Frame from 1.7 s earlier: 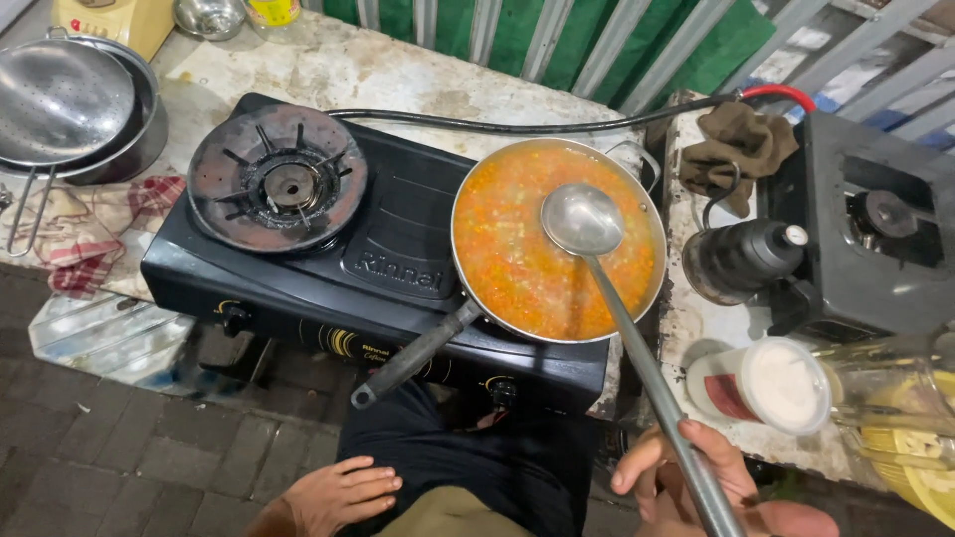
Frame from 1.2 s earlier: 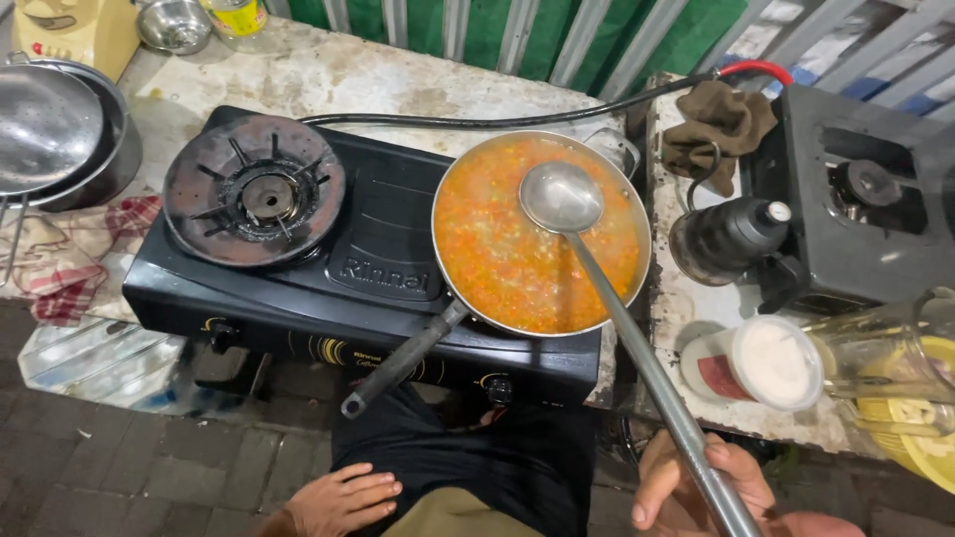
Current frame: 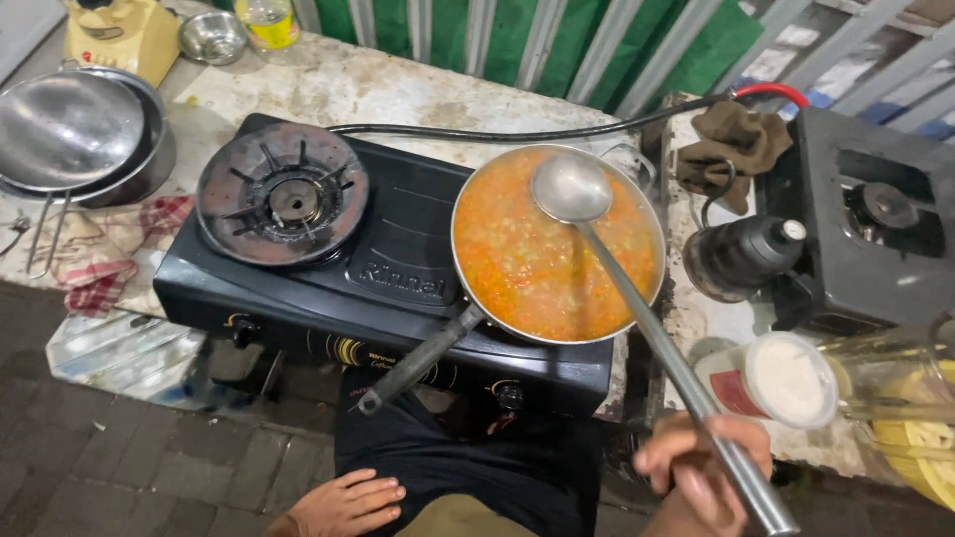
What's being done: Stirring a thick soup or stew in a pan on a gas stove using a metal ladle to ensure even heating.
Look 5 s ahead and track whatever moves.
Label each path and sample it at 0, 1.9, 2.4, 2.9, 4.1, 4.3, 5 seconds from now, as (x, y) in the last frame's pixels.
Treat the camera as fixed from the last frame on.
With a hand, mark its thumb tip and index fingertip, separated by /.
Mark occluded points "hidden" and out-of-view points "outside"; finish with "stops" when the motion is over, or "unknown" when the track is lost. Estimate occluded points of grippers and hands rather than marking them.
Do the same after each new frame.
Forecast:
long-handled metal ladle: (649, 324) (714, 393) (727, 333) (670, 311) (747, 336) (738, 309) (669, 295)
left hand: (380, 533)/(403, 505) outside/(409, 500) (385, 533)/(410, 501) (378, 531)/(401, 505) (379, 531)/(403, 505) outside/(408, 501) (374, 521)/(399, 509)
right hand: (684, 469)/(709, 432) (844, 489)/(835, 494) (802, 394)/(796, 371) (735, 359)/(717, 329) (888, 420)/(874, 386) (856, 375)/(847, 345) (749, 332)/(733, 308)

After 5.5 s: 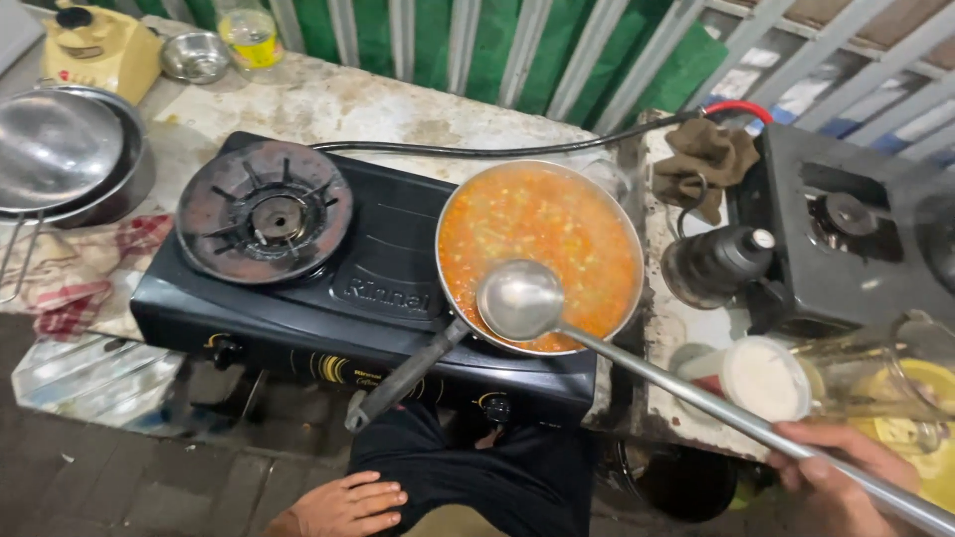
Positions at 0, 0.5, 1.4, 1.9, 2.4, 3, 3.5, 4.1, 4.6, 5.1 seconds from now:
long-handled metal ladle: (671, 383) (724, 354) (649, 302) (672, 373) (717, 337) (667, 284) (661, 342) (735, 347) (696, 288) (650, 293)
left hand: (378, 529)/(405, 514) outside/(391, 520) outside/(390, 520) outside/(403, 511) outside/(391, 519) outside/(389, 522) stops
right hand: (806, 458)/(786, 426) (860, 436)/(852, 410) (717, 337)/(707, 314) (809, 443)/(796, 414) (878, 429)/(862, 401) (747, 324)/(737, 302) (779, 402)/(766, 373) (876, 429)/(865, 404) (786, 338)/(775, 318) (725, 331)/(715, 313)

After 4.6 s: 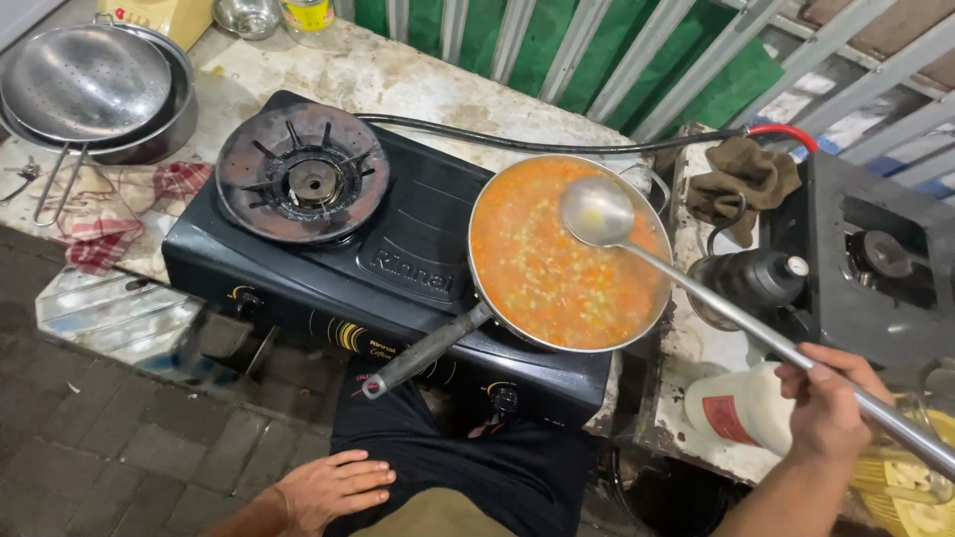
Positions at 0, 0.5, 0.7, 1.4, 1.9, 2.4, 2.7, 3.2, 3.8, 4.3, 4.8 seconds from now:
long-handled metal ladle: (728, 309) (682, 307) (680, 332) (749, 370) (732, 309) (685, 311) (684, 352) (692, 374) (693, 349) (709, 348) (668, 342)
right hand: (815, 371)/(806, 350) (756, 355)/(747, 336) (763, 386)/(756, 365) (912, 478)/(893, 449) (830, 375)/(822, 354) (761, 361)/(755, 342) (797, 429)/(782, 407) outside/(754, 506) (731, 505)/(743, 479) (831, 491)/(816, 461) (756, 417)/(753, 400)

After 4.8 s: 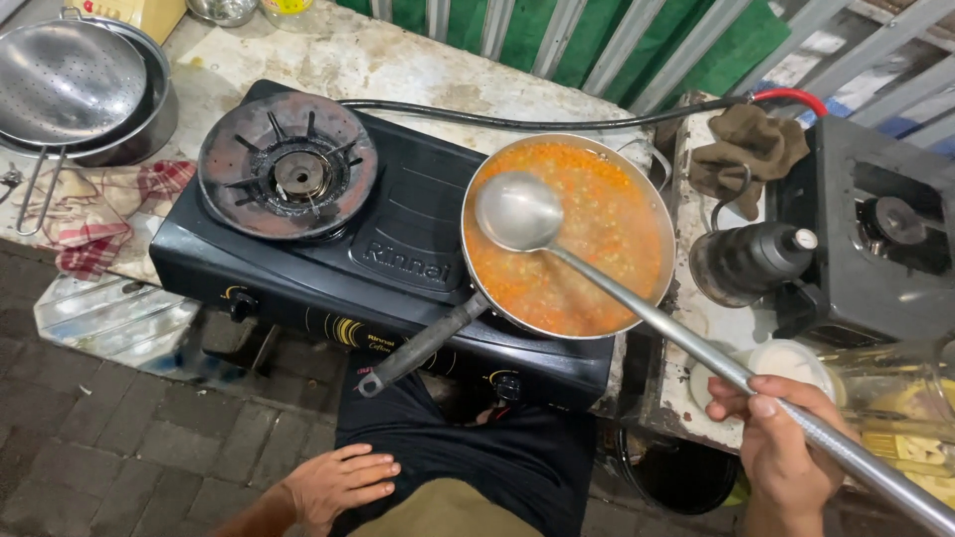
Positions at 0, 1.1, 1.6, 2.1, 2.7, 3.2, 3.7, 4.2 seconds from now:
long-handled metal ladle: (667, 325) (748, 342) (749, 286) (726, 229) (689, 261) (699, 231) (720, 250) (727, 334)
right hand: (759, 400)/(756, 383) (863, 449)/(853, 435) (851, 334)/(851, 333) (813, 246)/(804, 243) (801, 281)/(785, 272) (807, 244)/(800, 241) (846, 282)/(818, 281) (854, 413)/(848, 397)

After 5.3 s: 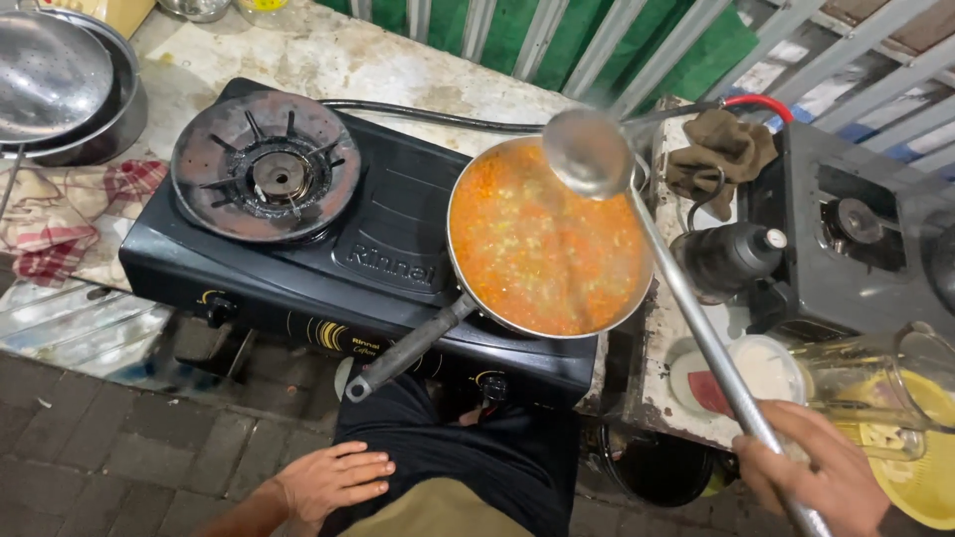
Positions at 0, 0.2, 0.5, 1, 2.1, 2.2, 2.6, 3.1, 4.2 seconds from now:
long-handled metal ladle: (691, 309) (708, 306) (686, 302) (669, 328) (673, 300) (666, 312) (686, 373) (723, 306) (722, 352)
left hand: (336, 534)/(388, 485) outside/(387, 485) outside/(380, 490) outside/(388, 486) outside/(381, 491) outside/(380, 491) outside/(388, 485) outside/(382, 489) outside/(382, 488)
right hand: (738, 450)/(739, 443) (778, 400)/(781, 395) (789, 364)/(800, 348) (753, 392)/(758, 373) (741, 357)/(739, 344) (739, 368)/(737, 356) (837, 466)/(833, 444) (836, 382)/(832, 365) (903, 460)/(888, 437)

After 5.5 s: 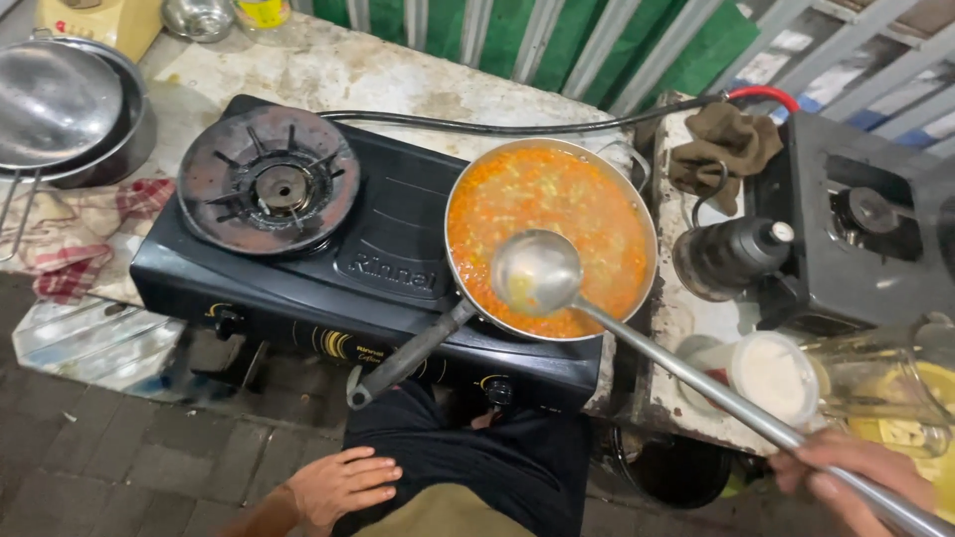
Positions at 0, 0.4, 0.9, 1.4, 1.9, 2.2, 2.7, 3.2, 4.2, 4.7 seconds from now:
long-handled metal ladle: (689, 374) (733, 331) (674, 289) (643, 331) (718, 326) (705, 338) (681, 318) (733, 362) (687, 347) (677, 360)
right hand: (809, 474)/(791, 447) (871, 427)/(856, 398) (742, 357)/(738, 333) (713, 474)/(685, 458) (808, 460)/(794, 445) (811, 431)/(818, 420) (748, 372)/(745, 360) (927, 444)/(927, 461) (838, 404)/(809, 395) (819, 426)/(794, 417)

